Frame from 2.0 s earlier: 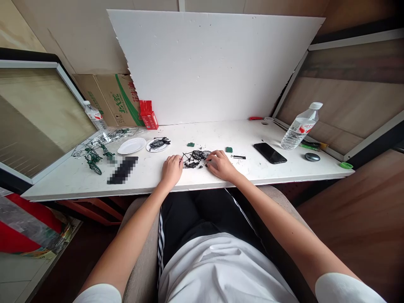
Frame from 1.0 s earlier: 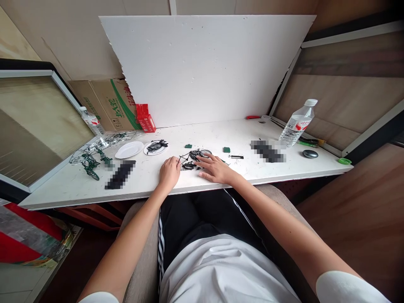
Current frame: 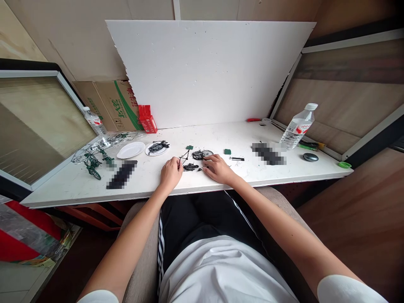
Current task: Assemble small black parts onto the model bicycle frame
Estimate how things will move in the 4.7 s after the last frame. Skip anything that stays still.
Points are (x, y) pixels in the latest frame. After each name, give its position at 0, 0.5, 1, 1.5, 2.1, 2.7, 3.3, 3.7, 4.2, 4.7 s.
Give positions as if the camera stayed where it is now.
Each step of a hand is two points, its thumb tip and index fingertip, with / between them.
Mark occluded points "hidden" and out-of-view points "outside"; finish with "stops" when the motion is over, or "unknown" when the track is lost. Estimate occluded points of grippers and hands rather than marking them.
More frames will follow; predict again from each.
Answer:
black model bicycle frame: (184, 157) (178, 153) (172, 151) (178, 154) (179, 154) (177, 155) (179, 155) (181, 156) (183, 157) (184, 158)
thin black rod part: hidden (200, 164) (199, 162) (192, 168) (193, 168) (192, 167) (192, 167) (190, 171) stops
left hand: (181, 164)/(180, 165) (181, 157)/(176, 161) (176, 157)/(170, 160) (184, 160)/(178, 162) (184, 160)/(178, 162) (183, 159)/(178, 162) (185, 161)/(178, 164) (188, 163)/(180, 165) stops
right hand: (204, 169)/(201, 164) (207, 166)/(202, 167) (202, 162)/(202, 159) (196, 171)/(199, 169) (197, 168)/(199, 166) (197, 167)/(199, 167) (197, 169)/(199, 168) (195, 172)/(196, 172) stops

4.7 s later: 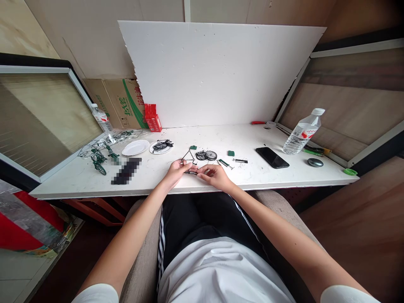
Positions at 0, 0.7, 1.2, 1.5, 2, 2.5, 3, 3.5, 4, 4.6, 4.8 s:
black model bicycle frame: (188, 157) (189, 156) (189, 159) (186, 161) (183, 159) (179, 158) (178, 158) (180, 158) stops
thin black rod part: (193, 173) (193, 172) (198, 165) (198, 167) (207, 167) (210, 168) (221, 166) stops
left hand: (193, 163)/(185, 165) (189, 164)/(192, 164) (184, 165)/(196, 160) (196, 170)/(199, 163) (190, 160)/(192, 159) (185, 156)/(184, 154) (187, 158)/(184, 155) (192, 164)/(186, 156) (192, 163)/(187, 158) (192, 161)/(191, 161) (192, 161)/(191, 161)
right hand: (197, 175)/(198, 174) (198, 173)/(198, 173) (203, 165)/(204, 164) (202, 168)/(202, 167) (204, 164)/(204, 165) (203, 167)/(203, 168) (199, 175)/(196, 175) (201, 173)/(197, 168) (199, 175)/(196, 175) stops

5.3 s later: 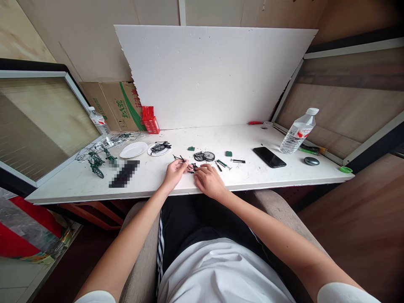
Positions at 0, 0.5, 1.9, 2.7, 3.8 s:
left hand: (190, 161)/(188, 163) (189, 160)/(188, 163) (189, 161)/(187, 165) (183, 157)/(182, 162) (197, 171)/(196, 171)
right hand: (196, 177)/(194, 177) (195, 177)/(194, 178) (196, 178)/(194, 175) (193, 183)/(192, 177) (199, 171)/(198, 165)

